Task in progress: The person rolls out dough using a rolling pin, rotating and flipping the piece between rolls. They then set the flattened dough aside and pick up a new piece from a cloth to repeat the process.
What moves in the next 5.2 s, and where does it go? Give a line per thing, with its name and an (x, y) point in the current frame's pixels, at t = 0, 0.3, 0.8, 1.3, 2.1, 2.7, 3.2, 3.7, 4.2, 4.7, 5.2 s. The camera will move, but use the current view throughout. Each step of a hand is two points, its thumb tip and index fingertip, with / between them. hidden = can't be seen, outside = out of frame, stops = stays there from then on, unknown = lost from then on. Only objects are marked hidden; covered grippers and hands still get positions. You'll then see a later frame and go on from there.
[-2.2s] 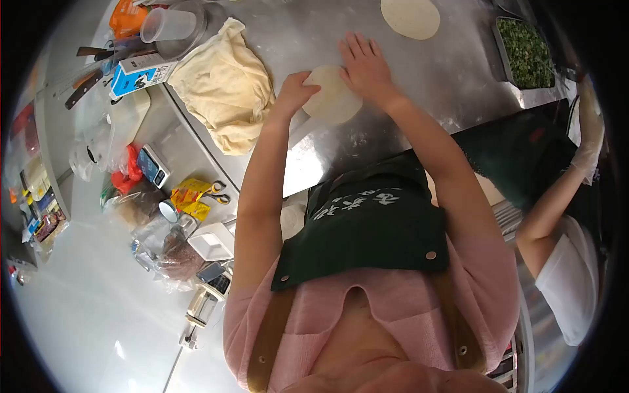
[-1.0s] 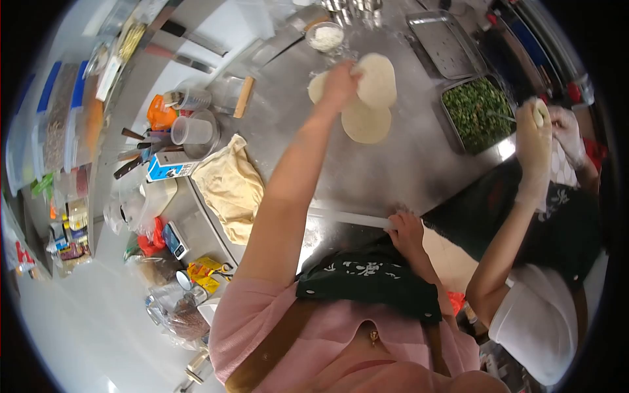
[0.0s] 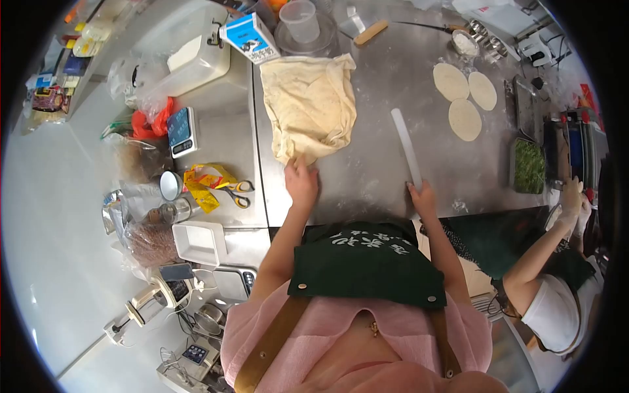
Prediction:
white rolling pin: (409, 150) (412, 148) (412, 148) (409, 148) (411, 148) (411, 148) (411, 148) (419, 146) (427, 148) stops
cream cloth: (309, 106) (305, 106) (316, 97) (313, 83) (320, 89) (305, 88) (311, 104) stops
small dough disc: hidden hidden hidden (338, 118) (359, 135) (374, 163) (374, 164) (392, 184) (381, 160) (388, 158) (386, 146)
left hand: (316, 172)/(303, 156) (334, 148)/(333, 138) (346, 138)/(358, 128) (324, 109)/(337, 96) (356, 136)/(356, 131) (312, 113)/(305, 101) (372, 157)/(373, 145) (392, 193)/(390, 188) (380, 155)/(375, 149) (388, 153)/(387, 141) (384, 141)/(379, 138)

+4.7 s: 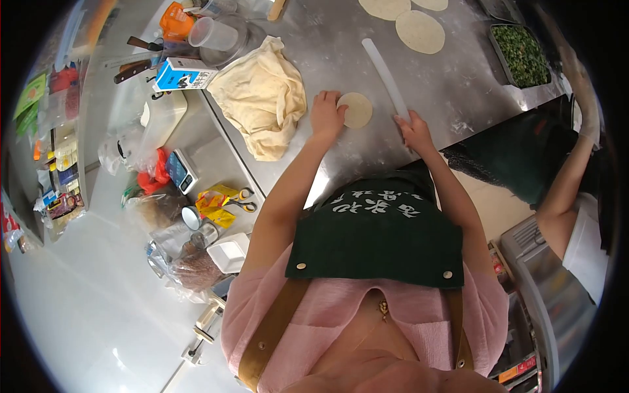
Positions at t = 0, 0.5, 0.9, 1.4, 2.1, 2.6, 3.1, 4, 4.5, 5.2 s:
white rolling pin: (388, 81) (390, 85) (386, 93) (401, 105) (388, 133) (374, 115) (371, 114) (373, 119) (366, 116) (366, 118)
left hand: (347, 107)/(341, 95) (341, 96)/(336, 95) (345, 89)/(335, 92) (347, 93)/(345, 93) (339, 102)/(335, 99) (345, 104)/(344, 96) (345, 106)/(344, 98) (337, 116)/(334, 110) (336, 114)/(334, 106) (343, 108)/(340, 101)
right hand: (396, 117)/(400, 116) (399, 126)/(402, 122) (402, 133)/(408, 125) (424, 140)/(431, 131) (429, 133)/(425, 122) (385, 112)/(381, 97) (367, 92)/(367, 73) (384, 120)/(374, 109) (356, 95)/(355, 76) (360, 104)/(357, 83)

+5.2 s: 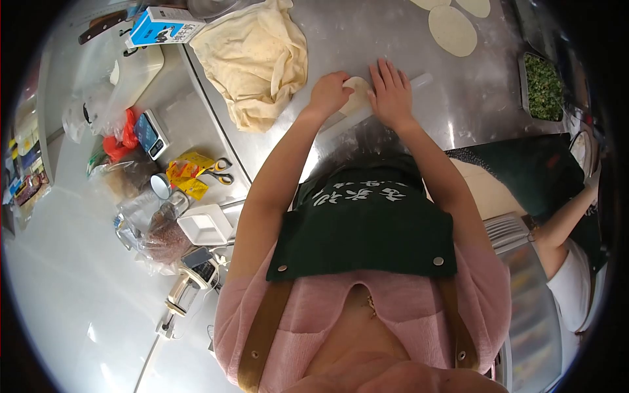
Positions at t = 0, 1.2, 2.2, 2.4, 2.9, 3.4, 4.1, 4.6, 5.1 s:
white rolling pin: (374, 105) (389, 138) (374, 92) (373, 93) (370, 91) (380, 100) (390, 112) (383, 101) (368, 90)
small dough disc: (353, 96) (358, 100) (348, 88) (347, 87) (343, 86) (352, 88) (340, 82) stops
left hand: (350, 89)/(348, 79) (351, 98)/(349, 89) (331, 86)/(329, 77) (332, 86)/(329, 78) (339, 78)/(335, 72) (345, 81)/(342, 73) (336, 81)/(331, 75) (332, 83)/(328, 79) (329, 83)/(325, 79)
right hand: (370, 89)/(373, 66) (396, 143)/(394, 131) (376, 92)/(372, 76) (365, 72)/(366, 51) (361, 63)/(360, 42) (378, 95)/(376, 75) (399, 115)/(395, 102) (393, 103)/(387, 91) (359, 64)/(359, 44)

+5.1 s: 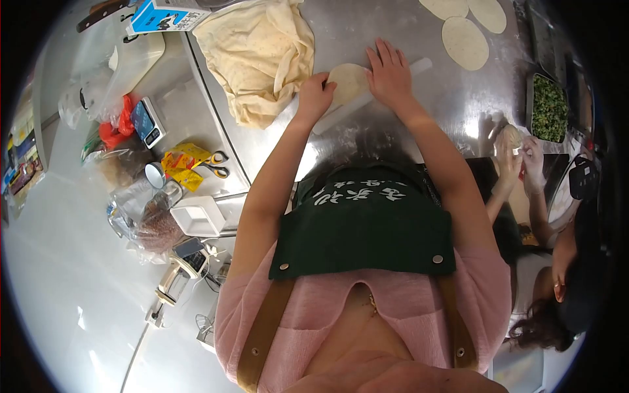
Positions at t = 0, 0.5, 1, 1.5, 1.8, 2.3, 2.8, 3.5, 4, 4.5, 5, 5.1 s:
white rolling pin: (374, 95) (369, 91) (392, 118) (379, 104) (381, 106) (377, 100) (393, 119) (379, 104) (380, 105) (393, 122) (378, 108) (377, 107)
small dough disc: (348, 85) (348, 83) (358, 96) (355, 94) (354, 93) (355, 95) (357, 94) (354, 93) (357, 94) (354, 96) stops
left hand: (334, 85)/(331, 80) (343, 75)/(339, 68) (344, 93)/(342, 86) (339, 94)/(336, 89) (343, 85)/(342, 76) (352, 87)/(349, 81) (341, 93)/(340, 86) (340, 91)/(340, 83) (350, 89)/(350, 79) (338, 97)/(338, 86) stops
right hand: (366, 68)/(369, 48) (359, 57)/(365, 35) (404, 121)/(399, 108) (374, 81)/(376, 63) (378, 84)/(382, 64) (371, 80)/(376, 57) (403, 122)/(399, 113) (378, 85)/(379, 62) (378, 96)/(380, 70) (402, 126)/(398, 114) (372, 93)/(375, 72) (372, 89)/(374, 67)

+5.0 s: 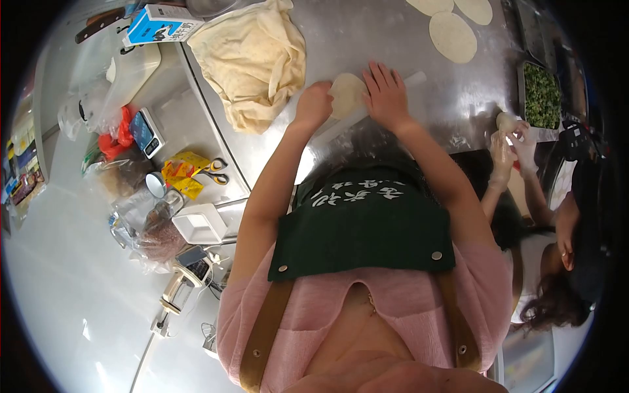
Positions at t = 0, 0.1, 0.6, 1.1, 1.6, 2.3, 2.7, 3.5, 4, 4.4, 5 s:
white rolling pin: (371, 107) (370, 106) (371, 111) (383, 115) (369, 111) (374, 116) (379, 117) (364, 104) (378, 133) (367, 114) (374, 134)
small dough disc: (346, 96) (345, 96) (348, 97) (348, 95) (346, 94) (350, 98) (352, 97) (347, 95) (357, 107) (347, 99) (356, 104)
left hand: (328, 98)/(330, 87) (332, 97)/(332, 85) (341, 94)/(339, 86) (331, 94)/(327, 90) (330, 92)/(328, 85) (346, 96)/(343, 87) (335, 99)/(332, 91) (343, 86)/(339, 78) (343, 101)/(340, 97) (331, 97)/(331, 90) (349, 101)/(346, 91)
right hand: (364, 92)/(366, 71) (364, 88)/(364, 67) (368, 104)/(369, 79) (391, 119)/(387, 107) (373, 93)/(378, 74) (380, 118)/(380, 100) (394, 119)/(390, 108) (364, 77)/(369, 53) (404, 134)/(400, 121) (369, 99)/(373, 78) (394, 133)/(390, 119)

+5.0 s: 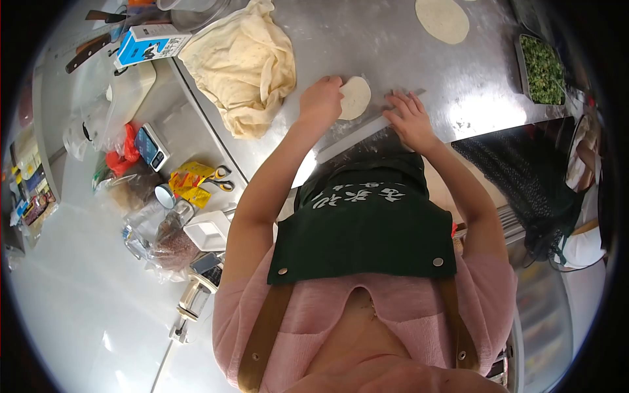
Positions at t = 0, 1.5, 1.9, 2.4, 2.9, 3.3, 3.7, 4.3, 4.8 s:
white rolling pin: (372, 127) (381, 129) (362, 117) (375, 132) (364, 114) (357, 104) (379, 140) (372, 112) (377, 122)
small dough disc: (349, 98) (350, 96) (349, 94) (356, 100) (348, 97) (347, 97) (363, 109) (353, 93) (358, 96)
left hand: (341, 96)/(338, 86) (330, 99)/(328, 90) (334, 89)/(331, 81) (347, 104)/(343, 92) (329, 101)/(330, 87) (343, 88)/(339, 79) (356, 107)/(352, 94) (340, 92)/(338, 82) (352, 94)/(348, 83)
right hand: (393, 124)/(387, 109) (405, 126)/(400, 113) (375, 95)/(380, 73) (396, 130)/(392, 114) (375, 108)/(373, 90) (361, 77)/(365, 55) (404, 139)/(401, 128) (381, 95)/(384, 74) (391, 121)/(391, 103)

